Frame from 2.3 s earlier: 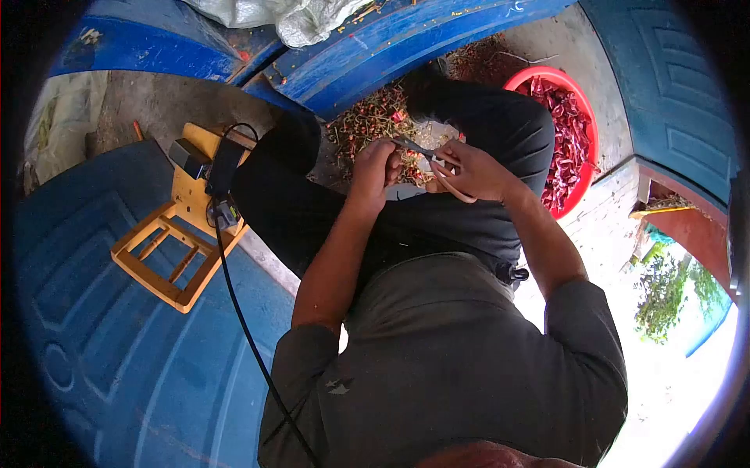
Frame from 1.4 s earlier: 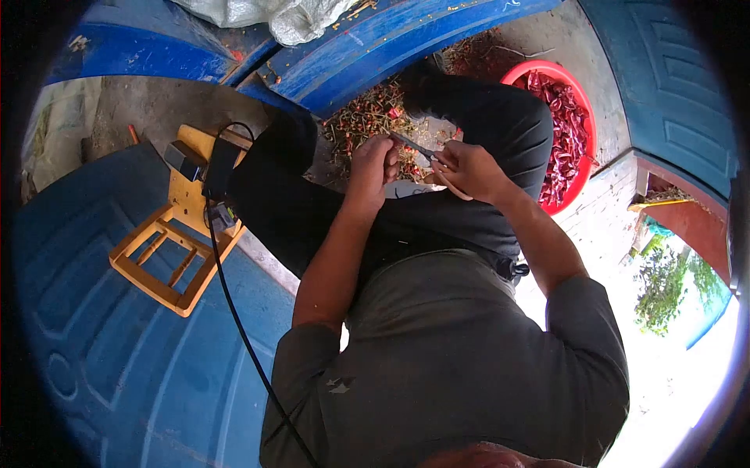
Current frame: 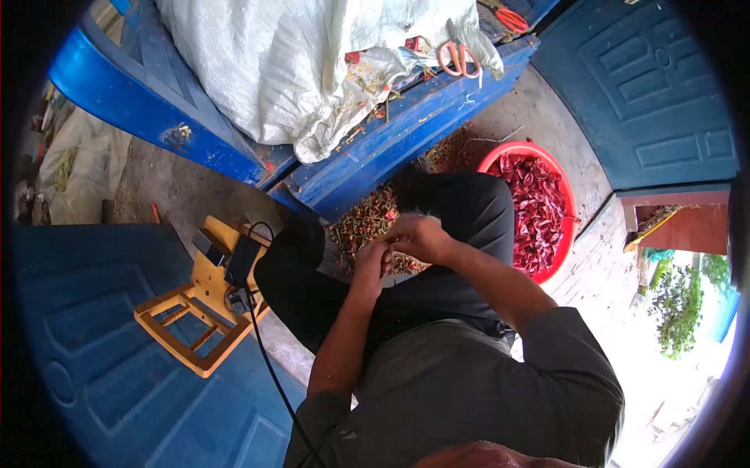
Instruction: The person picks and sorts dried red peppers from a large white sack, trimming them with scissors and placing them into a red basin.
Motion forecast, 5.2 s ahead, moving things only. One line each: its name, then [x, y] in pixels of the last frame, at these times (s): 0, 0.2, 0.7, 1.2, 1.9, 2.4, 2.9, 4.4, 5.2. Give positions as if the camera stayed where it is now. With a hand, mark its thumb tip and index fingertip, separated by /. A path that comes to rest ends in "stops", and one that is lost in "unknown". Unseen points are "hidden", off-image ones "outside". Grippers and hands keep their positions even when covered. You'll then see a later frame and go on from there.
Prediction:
dried red pepper: [412, 44] [412, 44] [412, 44] [409, 50] [399, 167] [388, 258] [390, 250] [380, 243] [382, 243]
left hand: [384, 241]/[387, 248] [391, 244]/[397, 245] [389, 241]/[393, 239] [380, 240]/[384, 238] [384, 244]/[389, 243] [377, 243]/[383, 241] [380, 243]/[385, 241] [371, 229]/[379, 226] [374, 228]/[381, 235]
right hand: [395, 249]/[388, 239] [436, 224]/[434, 219] [452, 77]/[460, 70] [410, 61]/[418, 56] [404, 185]/[401, 177] [396, 266]/[392, 239] [393, 259]/[386, 240] [382, 237]/[385, 231] [383, 229]/[377, 229]

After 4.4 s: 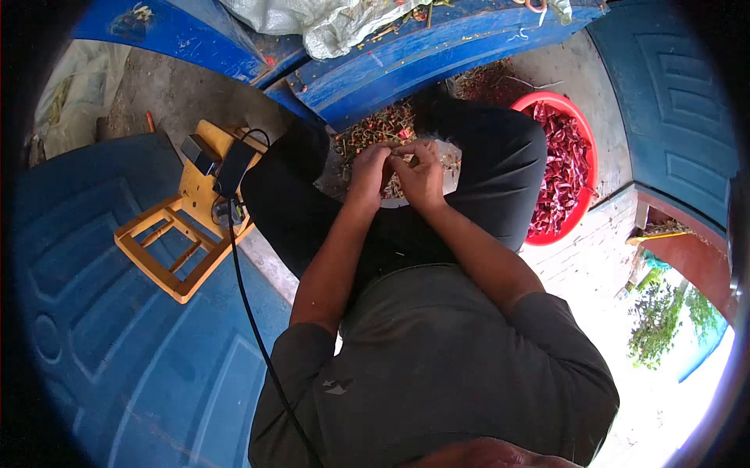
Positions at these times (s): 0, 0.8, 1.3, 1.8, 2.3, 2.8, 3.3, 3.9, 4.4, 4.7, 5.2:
pink-handled scissors: [533, 4] [533, 4] [533, 4] [533, 4] outside [525, 49] [456, 187] [449, 178] [451, 177] [474, 165] outside
left hand: [385, 147]/[394, 145] [389, 147]/[396, 156] [392, 148]/[399, 157] [402, 144]/[405, 157] [389, 148]/[392, 162] [389, 150]/[393, 161] [391, 152]/[395, 163] [389, 153]/[397, 165] [391, 150]/[395, 162] stops
right hand: [396, 158]/[401, 152] [400, 150]/[392, 148] [402, 143]/[397, 145] [413, 141]/[417, 142] outside [527, 66]/[513, 54] [452, 202]/[465, 190] [443, 194]/[448, 181] [445, 179]/[450, 183] [464, 184]/[469, 175] outside

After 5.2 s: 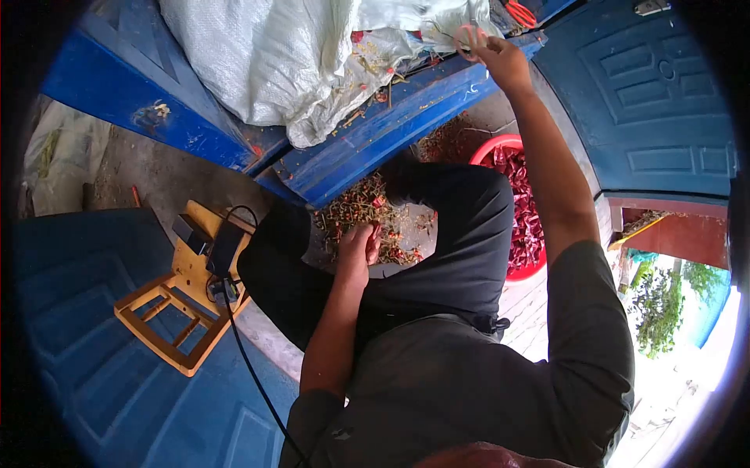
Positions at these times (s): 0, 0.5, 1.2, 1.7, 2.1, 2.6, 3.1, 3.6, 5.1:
dried red pepper: [375, 232] [378, 240] [529, 182] hidden hidden hidden hidden hidden hidden
dried red pepper: hidden hidden hidden hidden hidden [440, 100] [377, 253] [365, 255] [376, 237]
right hand: [475, 46]/[486, 44] [384, 240]/[378, 228] [538, 187]/[540, 184] [436, 67]/[450, 66] [433, 55]/[440, 53] [465, 91]/[454, 86] [387, 260]/[384, 257] [368, 249]/[372, 245] [380, 215]/[375, 221]

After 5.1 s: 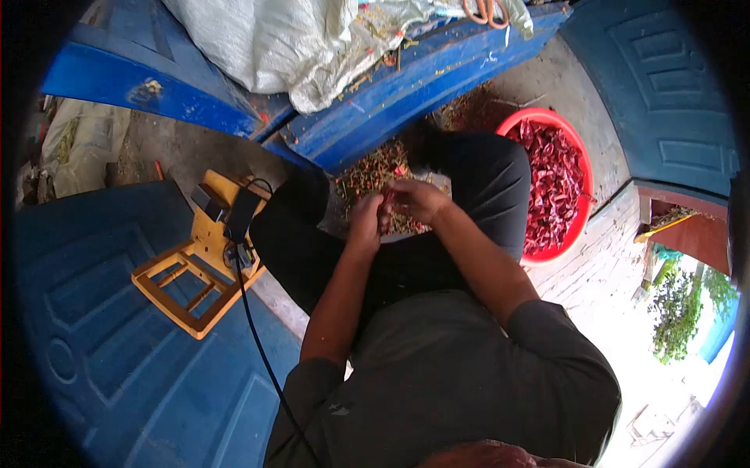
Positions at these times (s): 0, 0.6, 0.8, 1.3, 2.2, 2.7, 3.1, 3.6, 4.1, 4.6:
large white woven sack: [305, 41] [305, 41] [305, 41] [305, 41] [263, 32] [275, 15] [278, 17] outside stops
dried red pepper: [388, 204] [386, 195] [386, 196] [547, 166] hidden hidden hidden hidden hidden hidden
dried red pepper: hidden hidden hidden hidden outside [373, 44] [399, 90] [426, 147] [384, 239] [376, 223]
left hand: [379, 196]/[384, 203] [381, 196]/[387, 198] [378, 194]/[381, 197] [387, 203]/[394, 201] [375, 205]/[380, 200] [375, 203]/[381, 199] [377, 206]/[381, 203] [380, 210]/[385, 207] [372, 208]/[382, 208] [364, 203]/[373, 203]
right hand: [393, 181]/[388, 188] [414, 173]/[412, 168] [400, 189]/[403, 173] [543, 168]/[550, 158] outside [311, 40]/[299, 28] [348, 36]/[322, 13] [419, 126]/[416, 135] [388, 243]/[380, 229] [373, 221]/[381, 211]

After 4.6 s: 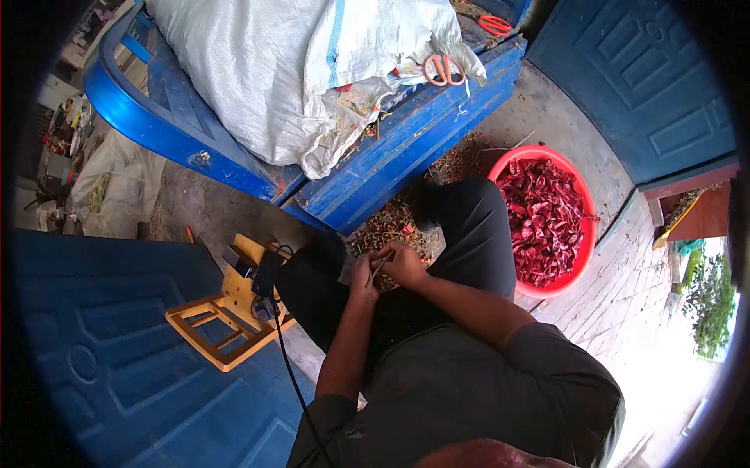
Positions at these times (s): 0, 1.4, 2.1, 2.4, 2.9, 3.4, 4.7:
dried red pepper: [377, 267] [391, 239] [373, 243] [381, 250] [389, 251] hidden hidden
left hand: [368, 253]/[376, 253] [386, 244]/[388, 243] [370, 249]/[373, 241] [377, 253]/[379, 247] [381, 254]/[386, 250] [389, 255]/[392, 252] [372, 253]/[374, 249]
right hand: [375, 265]/[382, 257] [401, 228]/[397, 232] [408, 234]/[407, 228] [398, 252]/[397, 250] [390, 260]/[387, 247] [552, 192]/[566, 188] [340, 86]/[342, 81]

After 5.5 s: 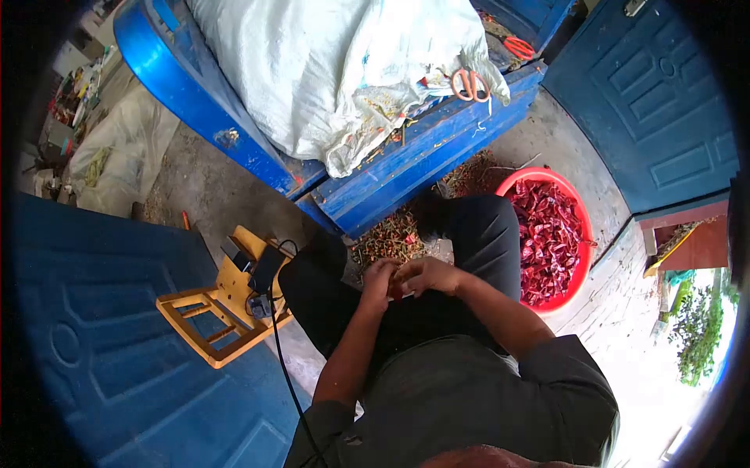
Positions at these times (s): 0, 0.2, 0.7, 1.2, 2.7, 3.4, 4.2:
dried red pepper: [397, 284] [390, 284] [384, 276] [385, 271] [400, 243] [396, 254] [552, 221]
left hand: [392, 266]/[397, 262] [388, 265]/[395, 261] [377, 257]/[385, 256] [379, 265]/[386, 261] [395, 246]/[399, 247] [391, 252]/[395, 253] [403, 262]/[408, 259]
right hand: [405, 286]/[396, 279] [399, 293]/[389, 287] [381, 269]/[382, 263] [386, 261]/[386, 260] [404, 232]/[403, 231] [412, 238]/[411, 233] [550, 219]/[559, 213]

